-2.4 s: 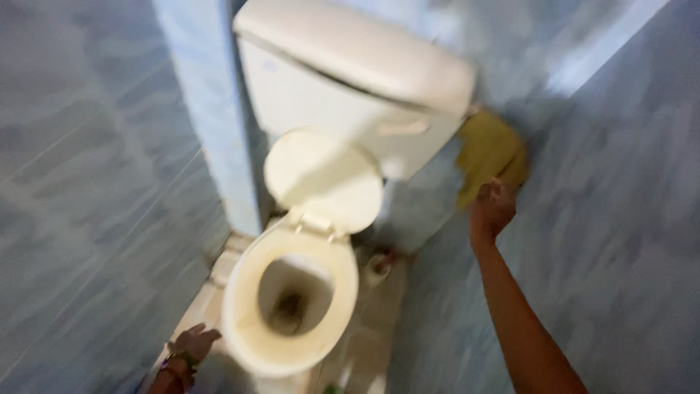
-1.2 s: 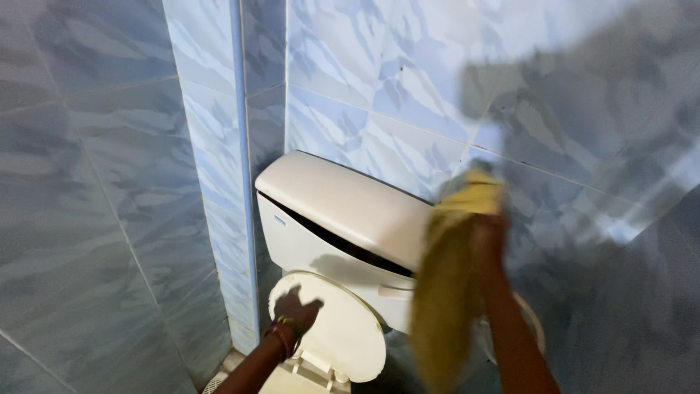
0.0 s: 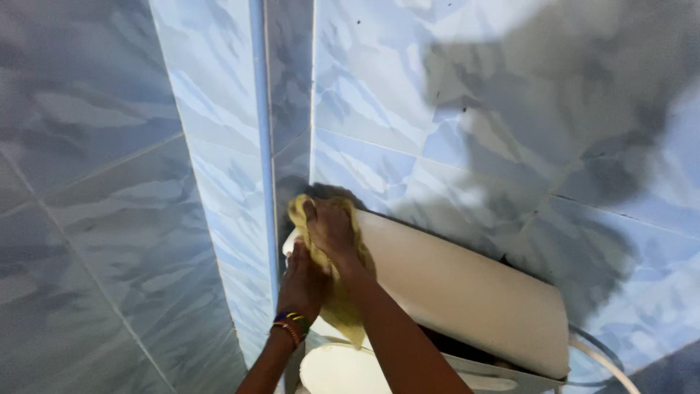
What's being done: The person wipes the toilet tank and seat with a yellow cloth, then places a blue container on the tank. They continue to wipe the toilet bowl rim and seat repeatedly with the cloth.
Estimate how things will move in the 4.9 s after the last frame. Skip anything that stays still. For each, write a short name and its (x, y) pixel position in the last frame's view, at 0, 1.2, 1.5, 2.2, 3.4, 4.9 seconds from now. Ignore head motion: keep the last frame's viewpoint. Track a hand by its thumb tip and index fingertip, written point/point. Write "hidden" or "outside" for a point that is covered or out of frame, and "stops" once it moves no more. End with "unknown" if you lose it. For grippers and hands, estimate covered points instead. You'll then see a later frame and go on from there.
yellow cloth: (334, 263) (350, 224) (323, 216) (578, 299) (525, 321) (568, 320)
left hand: (326, 272)/(300, 239) (283, 237)/(284, 245) (286, 241)/(274, 238) (370, 273)/(342, 246) (362, 270)/(344, 247) (434, 321)/(410, 283)
right hand: (306, 204)/(311, 204) (308, 228)/(346, 200) (285, 234)/(286, 221) (552, 291)/(560, 286) (484, 333)/(481, 302) (473, 294)/(505, 281)

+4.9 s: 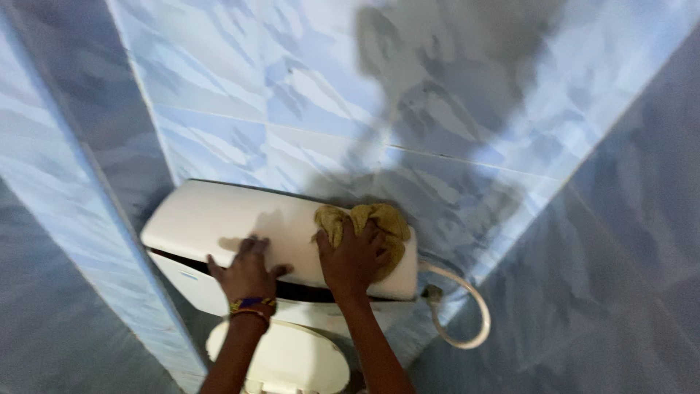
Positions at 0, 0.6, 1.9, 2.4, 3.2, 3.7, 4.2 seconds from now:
yellow cloth: (365, 234) (248, 208) (203, 139) (212, 176) (223, 220) (245, 257) (248, 277)
blue dish with pink soap: hidden hidden outside outside outside (328, 157) (331, 194)
left hand: (290, 267)/(265, 239) (211, 245)/(204, 240) (179, 83)/(216, 93) unknown
right hand: (318, 234)/(347, 217) (239, 239)/(235, 216) outside outside outside (351, 199)/(355, 164) (345, 228)/(342, 202)

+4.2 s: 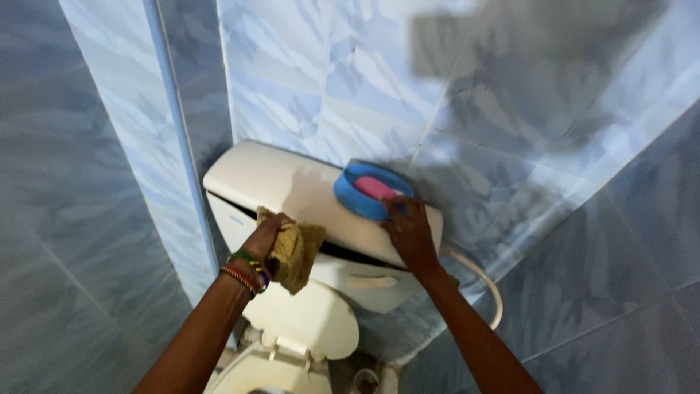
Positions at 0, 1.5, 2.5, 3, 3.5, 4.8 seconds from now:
yellow cloth: (292, 251) (252, 339) outside (286, 375) (308, 363) outside
left hand: (291, 217)/(301, 230) outside outside outside outside outside
right hand: (381, 223)/(383, 200) (257, 343)/(257, 324) outside (297, 380)/(292, 362) (323, 386)/(310, 381) outside

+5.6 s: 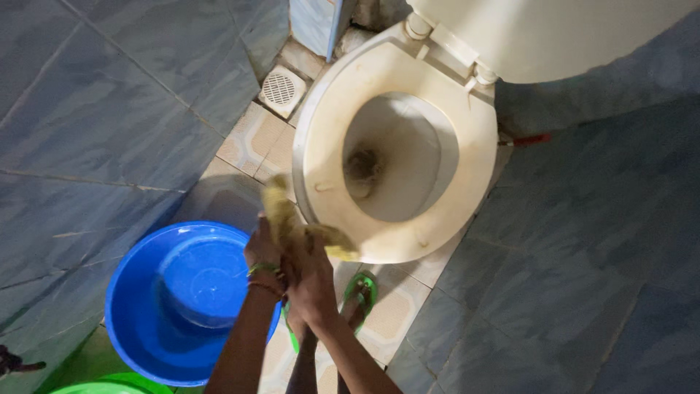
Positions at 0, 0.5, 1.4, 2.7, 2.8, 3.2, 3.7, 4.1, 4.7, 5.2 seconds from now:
yellow cloth: (297, 227) (384, 256) (303, 200) (324, 229) (338, 220) (305, 97) (286, 142) (301, 192) (359, 224) (446, 194)
left hand: (280, 230)/(272, 225) (337, 226)/(347, 232) (285, 188)/(277, 191) (300, 196)/(285, 166) (302, 196)/(285, 167) (303, 190)/(277, 164) (306, 219)/(263, 197) (304, 235)/(270, 230) (329, 228)/(313, 213) (394, 250)/(402, 237)
right hand: (281, 263)/(290, 236) (381, 255)/(406, 222) (296, 211)/(325, 202) (316, 230)/(313, 198) (342, 203)/(339, 179) (295, 103)/(295, 79) (282, 141)/(282, 118) (305, 204)/(313, 177) (370, 235)/(374, 216) (425, 215)/(450, 182)

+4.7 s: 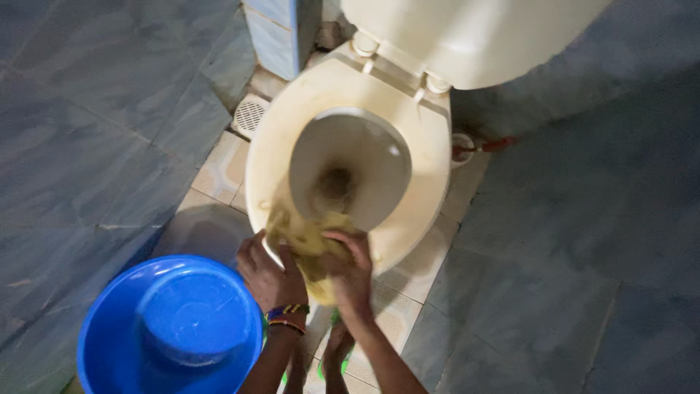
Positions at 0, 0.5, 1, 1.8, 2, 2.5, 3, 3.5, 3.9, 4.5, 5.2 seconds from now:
yellow cloth: (311, 246) (410, 206) (418, 138) (410, 220) (393, 254) (333, 295) (234, 297) (279, 277) (252, 155) (257, 220) (266, 137)
left hand: (285, 252)/(266, 238) (364, 267)/(373, 253) (366, 272)/(372, 260) (368, 273)/(371, 253) (369, 272)/(372, 254) (309, 300)/(302, 269) (233, 286)/(253, 279) (269, 270)/(287, 264) (259, 175)/(245, 168) (274, 231)/(244, 230) (279, 152)/(253, 129)
right hand: (323, 257)/(325, 237) (390, 229)/(413, 193) (404, 167)/(436, 119) (399, 230)/(432, 207) (382, 261)/(413, 240) (338, 303)/(342, 291) (223, 347)/(244, 267) (288, 291)/(271, 258) (286, 286)/(275, 253) (298, 280)/(288, 248) (302, 275)/(293, 243)

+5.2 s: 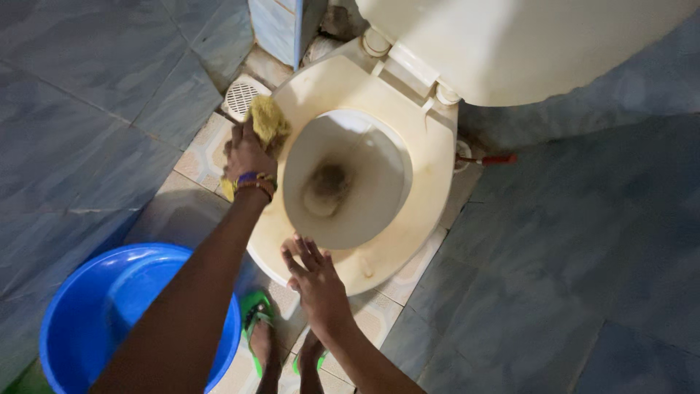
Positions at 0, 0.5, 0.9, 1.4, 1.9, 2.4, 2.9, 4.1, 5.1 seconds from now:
yellow cloth: (264, 126) (300, 74) (272, 120) (245, 203) (236, 242) (282, 200) (326, 87) (285, 280) (415, 228)
left hand: (277, 144)/(251, 116) (290, 85)/(296, 59) (273, 146)/(260, 113) (258, 229)/(231, 204) (261, 261)/(244, 246) (238, 232)/(214, 198) (234, 208)/(229, 194) (231, 185)/(230, 170) (344, 281)/(345, 265)
right hand: (290, 281)/(283, 247) (290, 280)/(282, 248) (286, 290)/(280, 253) (277, 297)/(276, 259) (274, 292)/(272, 253) (305, 215)/(314, 195) (325, 114)/(339, 82) (300, 307)/(300, 285) (394, 244)/(422, 215)

